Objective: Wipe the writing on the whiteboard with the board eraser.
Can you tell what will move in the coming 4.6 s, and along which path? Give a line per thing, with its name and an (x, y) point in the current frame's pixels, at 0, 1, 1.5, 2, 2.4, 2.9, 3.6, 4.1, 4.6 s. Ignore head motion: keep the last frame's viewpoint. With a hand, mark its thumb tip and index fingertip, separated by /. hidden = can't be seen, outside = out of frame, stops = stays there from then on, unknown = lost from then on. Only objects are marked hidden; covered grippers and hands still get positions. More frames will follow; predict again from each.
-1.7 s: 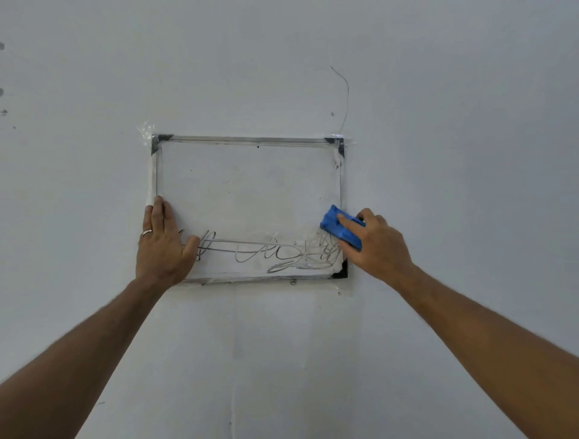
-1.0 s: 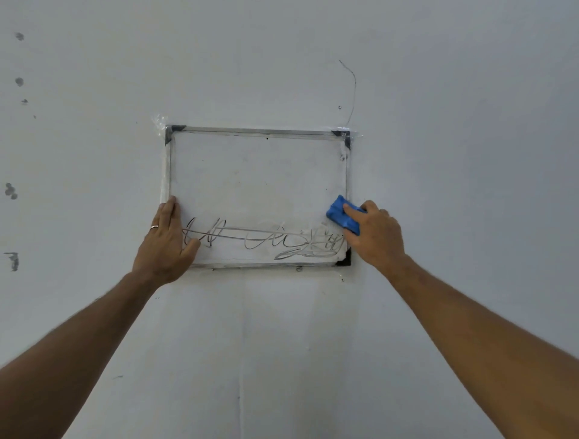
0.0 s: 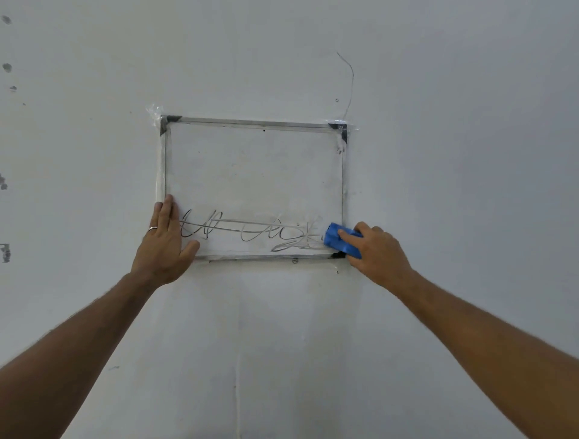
blue board eraser: (345, 241) (349, 229) (338, 241) (323, 220) (317, 246) (307, 215) (298, 221) (313, 234) (303, 238)
left hand: (194, 242)/(172, 203) (197, 252)/(177, 214) (197, 253)/(177, 212) (197, 253)/(177, 213) (198, 253)/(177, 213) (194, 253)/(176, 213) (190, 250)/(175, 213) (187, 242)/(172, 209) (192, 245)/(175, 214)
right hand: (350, 255)/(343, 231) (356, 241)/(349, 219) (349, 253)/(334, 233) (331, 235)/(320, 213) (327, 259)/(314, 239) (313, 227)/(305, 206) (303, 238)/(296, 216) (323, 245)/(307, 225) (315, 251)/(299, 230)

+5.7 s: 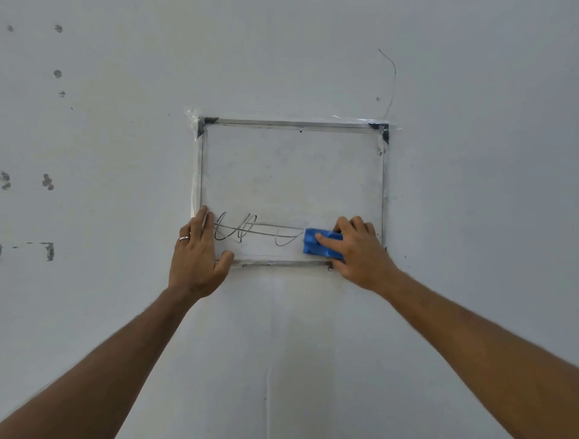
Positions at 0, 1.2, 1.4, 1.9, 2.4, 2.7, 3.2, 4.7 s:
blue board eraser: (325, 243) (301, 248) (297, 229) (295, 215) (278, 244) (276, 240) (264, 239) (241, 223)
left hand: (227, 252)/(210, 218) (218, 254)/(205, 218) (217, 254)/(205, 219) (212, 252)/(199, 217) (213, 251)/(198, 216) (212, 251)/(198, 216) (213, 250)/(198, 215) (202, 251)/(198, 216)
right hand: (334, 258)/(320, 234) (313, 263)/(296, 240) (305, 247)/(296, 222) (302, 230)/(295, 205) (291, 259)/(275, 236) (289, 255)/(275, 232) (276, 259)/(266, 234) (250, 243)/(245, 218)

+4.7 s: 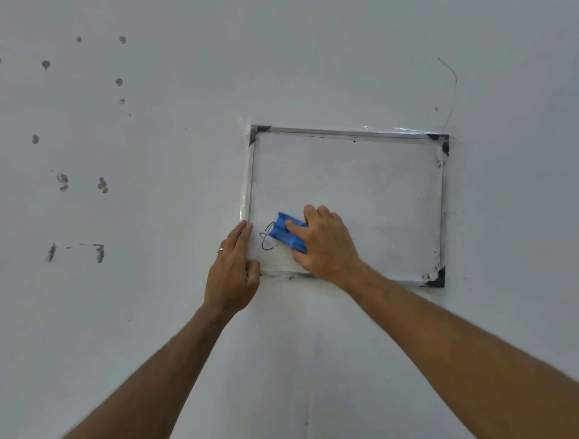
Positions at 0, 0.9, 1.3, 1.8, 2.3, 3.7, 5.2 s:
blue board eraser: (290, 233) (268, 235) (271, 254) (270, 231) (312, 252) (268, 247) (359, 253)
left hand: (250, 261)/(246, 224) (231, 253)/(236, 217) (231, 254)/(236, 217) (231, 253)/(236, 218) (254, 262)/(246, 224) (232, 261)/(226, 215) (278, 259)/(253, 228)
right hand: (299, 255)/(294, 228) (277, 253)/(271, 228) (284, 270)/(270, 248) (276, 251)/(269, 227) (322, 268)/(310, 243) (276, 264)/(271, 239) (364, 271)/(358, 241)

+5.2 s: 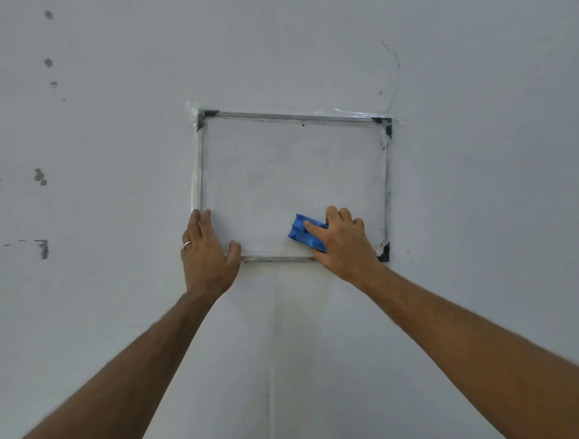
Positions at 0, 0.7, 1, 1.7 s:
blue board eraser: (310, 234) (397, 232) (395, 246) (359, 256)
left hand: (233, 244)/(207, 215) (251, 239)/(215, 215) (251, 241)/(214, 215) (314, 278)/(298, 257)
right hand: (315, 250)/(310, 222) (403, 254)/(397, 225) (401, 265)/(395, 237) (352, 251)/(366, 224)

